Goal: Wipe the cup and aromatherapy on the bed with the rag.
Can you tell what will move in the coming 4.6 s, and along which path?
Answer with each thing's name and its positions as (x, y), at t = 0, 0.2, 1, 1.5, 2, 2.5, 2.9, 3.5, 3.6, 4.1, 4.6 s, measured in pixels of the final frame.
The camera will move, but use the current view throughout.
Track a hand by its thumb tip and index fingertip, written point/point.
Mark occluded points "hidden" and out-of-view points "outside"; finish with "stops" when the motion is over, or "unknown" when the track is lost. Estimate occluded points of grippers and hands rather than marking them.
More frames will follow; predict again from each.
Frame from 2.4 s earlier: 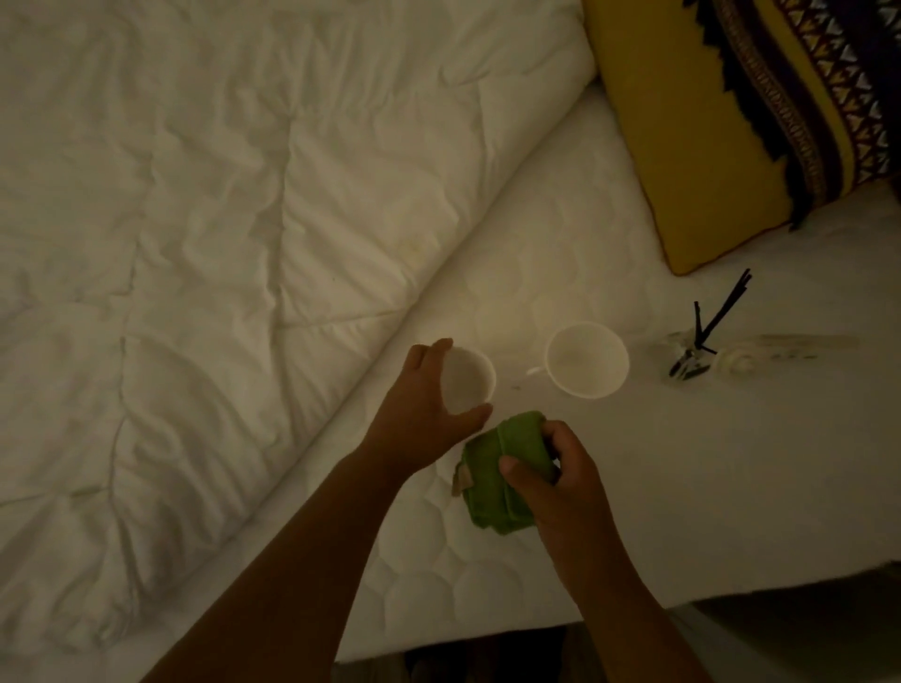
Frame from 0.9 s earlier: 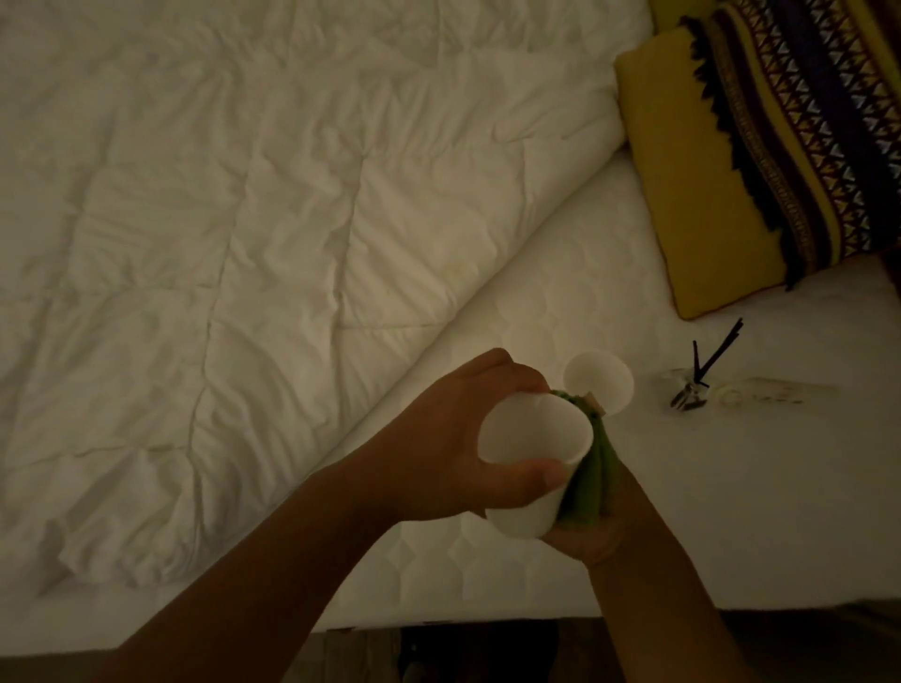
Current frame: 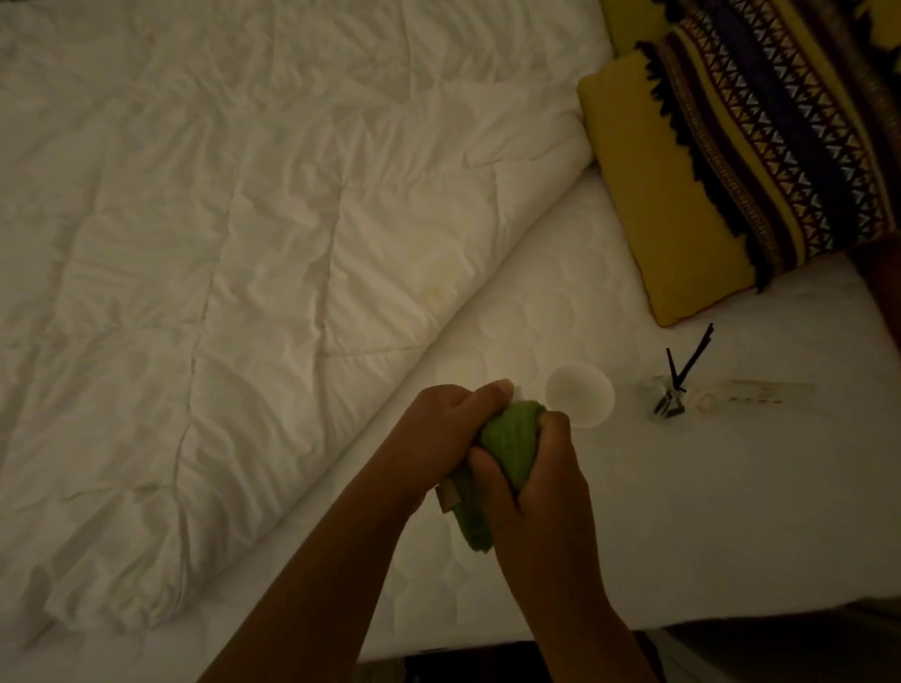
green rag: (498, 462) (522, 460) (482, 467) (479, 483) (489, 557) (556, 520) (593, 504) (580, 454) (571, 454) (623, 472) (609, 479)
white cup: (507, 394) (478, 454) (440, 468) (466, 424) (454, 411) stops
white cup: (580, 394) (580, 394) (580, 394) (580, 394) (580, 394) (580, 394) (573, 384) (569, 416) (568, 423) (562, 470) (563, 465)
left hand: (512, 383)/(484, 436) (497, 389)/(497, 439) (475, 402)/(477, 450) (481, 403)/(462, 391) (478, 445)/(453, 372) (597, 427)/(575, 347) (602, 414)/(564, 351) (579, 396)/(567, 442) (568, 391)/(556, 437) (572, 435)/(575, 413) (587, 416)/(576, 428)
right hand: (471, 445)/(506, 415) (545, 410)/(529, 404) (461, 429)/(493, 416) (466, 481)/(487, 451) (477, 539)/(493, 506) (549, 500)/(560, 488) (588, 488)/(601, 479) (574, 431)/(580, 429) (569, 421)/(572, 427) (570, 427)/(533, 433) (601, 434)/(577, 430)

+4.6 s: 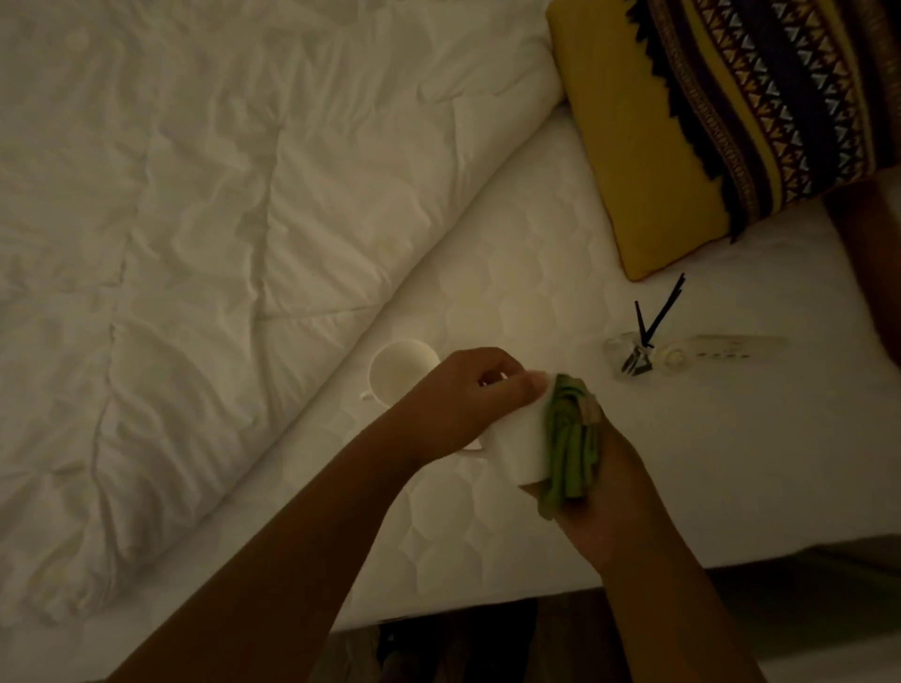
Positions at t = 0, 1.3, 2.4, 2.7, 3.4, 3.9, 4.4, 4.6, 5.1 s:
green rag: (570, 442) (593, 439) (566, 502) (619, 499) (725, 446) (691, 415) (695, 403) (702, 414) (710, 414)
white cup: (518, 430) (550, 433) (502, 349) stops
reed diffuser with white rose: (639, 358) (639, 358) (639, 358) (639, 358) (654, 353) (669, 388) (667, 375) (660, 347) (698, 385)
left hand: (543, 375)/(534, 389) (589, 378)/(565, 417) (523, 398)/(509, 306) (621, 363)/(619, 310) (670, 346)/(654, 326) (682, 381)/(668, 363) (696, 376)/(688, 360) (695, 359)/(678, 351) (719, 376)/(721, 353)
right hand: (562, 394)/(537, 392) (614, 384)/(593, 396) (554, 474)/(573, 468) (612, 465)/(636, 463) (733, 421)/(744, 427) (695, 349)/(686, 361) (707, 351)/(691, 347) (732, 388)/(729, 388) (725, 361)/(699, 362)

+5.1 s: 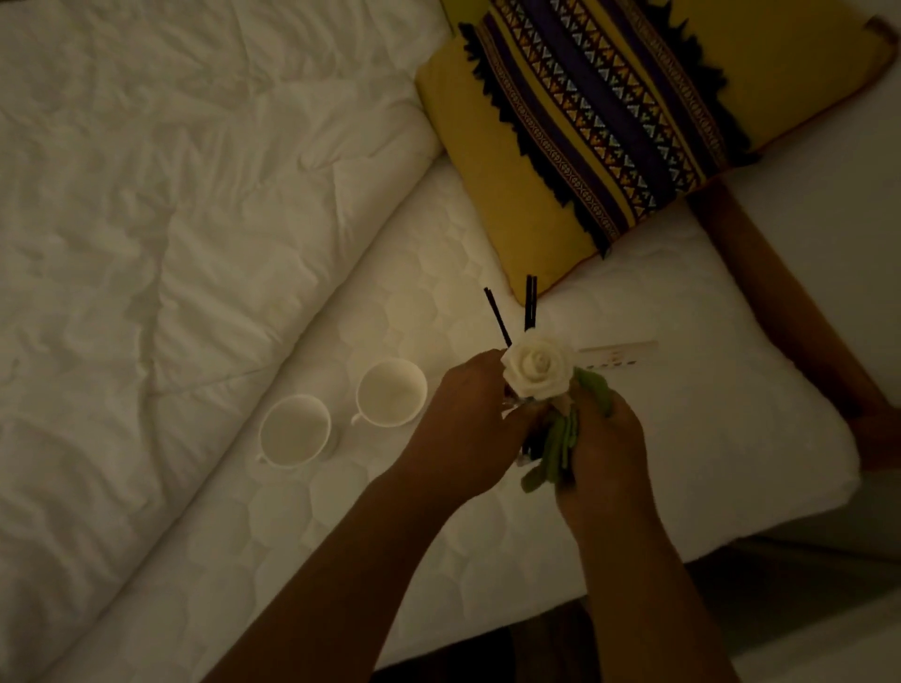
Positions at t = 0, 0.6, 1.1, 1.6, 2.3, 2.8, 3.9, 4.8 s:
green rag: (565, 430) (556, 426) (522, 492) (554, 482) (654, 500) (654, 472) (562, 400) (596, 475)
reed diffuser with white rose: (532, 406) (523, 394) (522, 373) (490, 375) stops
no-smoking sign: (617, 355) (617, 355) (617, 355) (617, 355) (617, 355) (629, 406) (504, 460) (537, 485)
left hand: (546, 395)/(545, 373) (534, 384)/(531, 371) (525, 367)/(516, 354) (505, 383)/(489, 352) (596, 375)/(573, 325) (601, 400)/(614, 400) (480, 441)/(499, 445) (494, 466)/(517, 463)
right hand: (566, 377)/(553, 380) (547, 391)/(523, 382) (524, 452)/(500, 456) (550, 447)/(556, 454) (647, 465)/(657, 464) (651, 443)/(662, 443) (533, 388)/(566, 389) (597, 416)/(580, 432)

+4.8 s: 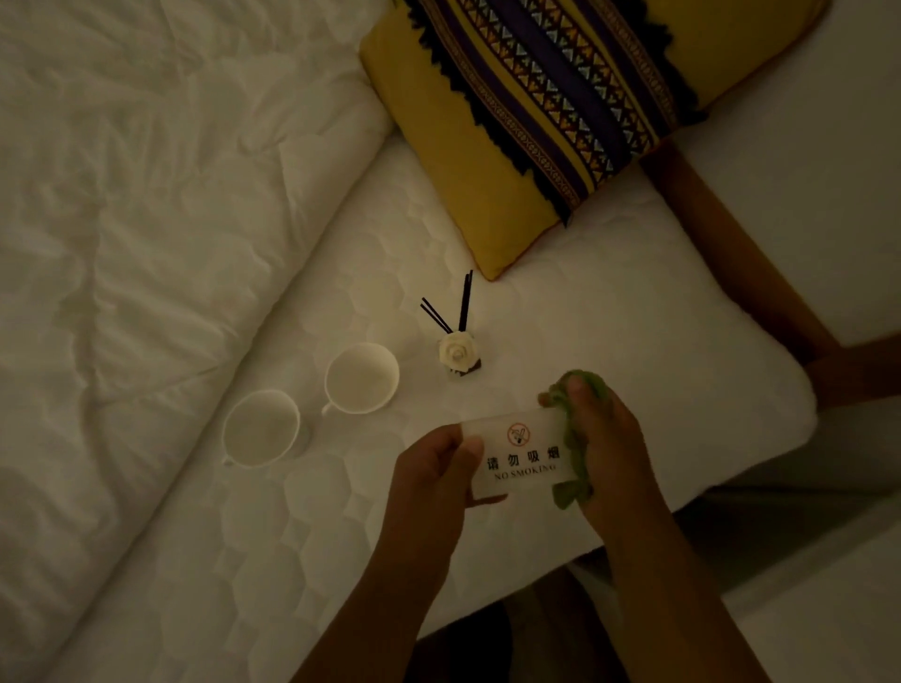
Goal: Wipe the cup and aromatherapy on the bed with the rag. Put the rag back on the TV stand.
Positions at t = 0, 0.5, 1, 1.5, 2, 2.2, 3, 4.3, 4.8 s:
green rag: (576, 438) (592, 462) (576, 488) (589, 503) (593, 514) (582, 533) hidden hidden hidden
no-smoking sign: (518, 452) (603, 399) (572, 335) (565, 333) (582, 330) (582, 330) hidden hidden hidden
left hand: (473, 439)/(496, 434) (561, 406)/(571, 397) (543, 341)/(541, 333) (536, 355)/(531, 328) (566, 431)/(556, 413) (566, 457)/(597, 462) unknown
right hand: (572, 379)/(556, 397) (615, 428)/(571, 401) (596, 450)/(572, 447) (597, 471)/(586, 461) (585, 481)/(567, 465) (580, 507)/(566, 450) unknown

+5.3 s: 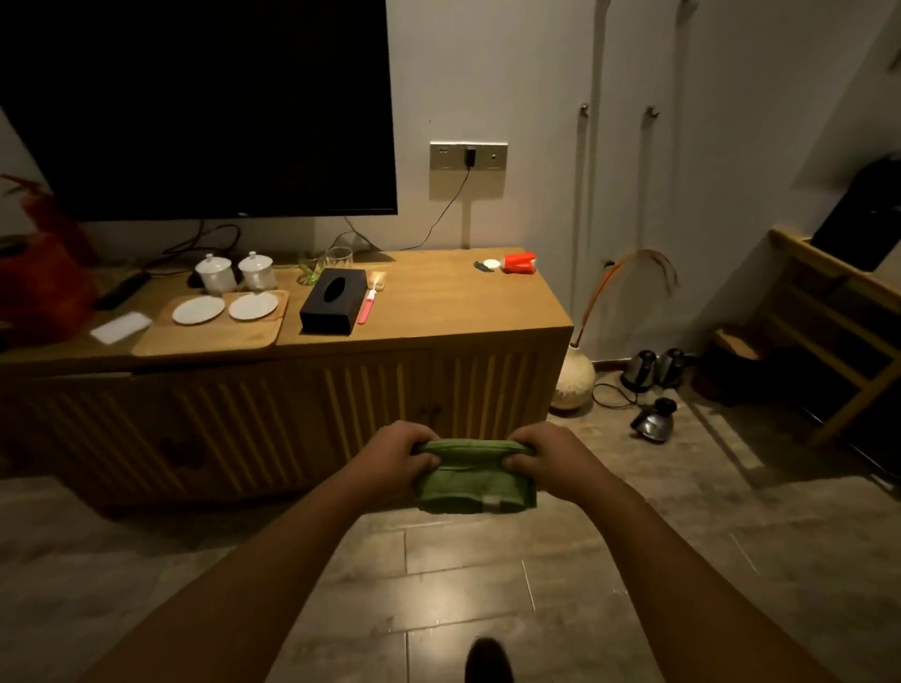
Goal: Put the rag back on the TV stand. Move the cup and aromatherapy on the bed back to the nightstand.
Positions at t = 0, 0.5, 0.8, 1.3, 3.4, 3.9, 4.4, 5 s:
green rag: (476, 476) (489, 322) (480, 305) (474, 310) hidden hidden hidden hidden
left hand: (439, 456)/(448, 456) (469, 310)/(471, 311) (462, 298)/(456, 296) (459, 304)/(453, 301) unknown
right hand: (502, 460)/(498, 461) (504, 310)/(506, 312) (492, 298)/(499, 299) (489, 305)/(497, 300) unknown

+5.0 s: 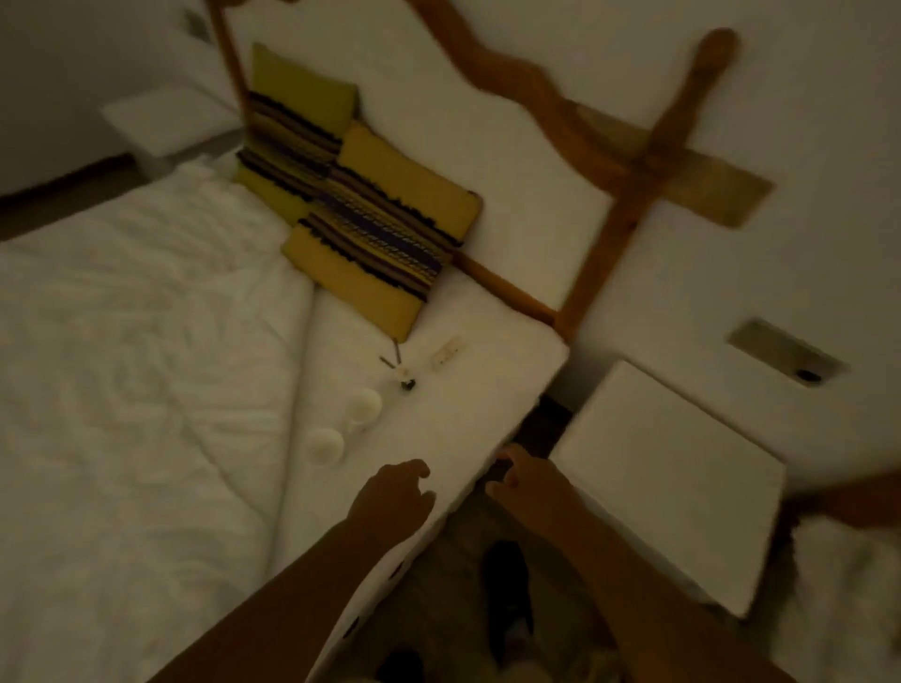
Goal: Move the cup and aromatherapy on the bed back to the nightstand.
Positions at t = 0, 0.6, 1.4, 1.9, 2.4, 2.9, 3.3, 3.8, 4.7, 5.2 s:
white cup: (325, 446) (325, 446) (342, 448) (498, 413) (636, 396) (654, 382) stops
white cup: (363, 406) (363, 406) (388, 418) (544, 414) (686, 414) (697, 408) stops
reed diffuser with white rose: (404, 379) (404, 379) (404, 379) (404, 379) (404, 379) (404, 379) (404, 379) (404, 379) (409, 376) (475, 370)
no-smoking sign: (446, 353) (446, 353) (446, 353) (446, 353) (446, 353) (446, 353) (446, 353) (446, 353) (448, 361) (529, 376)
left hand: (434, 487)/(429, 468) (355, 457)/(328, 446) (366, 458)/(329, 428) (513, 432)/(494, 391) (640, 414)/(640, 376) (652, 399)/(662, 364) (644, 396)/(642, 354) (511, 416)/(508, 402) (421, 382)/(406, 363) (485, 384)/(482, 367)
right hand: (485, 481)/(497, 452) (380, 434)/(375, 383) (381, 441)/(384, 389) (523, 426)/(555, 390) (662, 416)/(711, 401) (673, 410)/(724, 398) (671, 414)/(720, 402) (546, 402)/(559, 386) (452, 356)/(447, 349) (537, 372)/(537, 369)

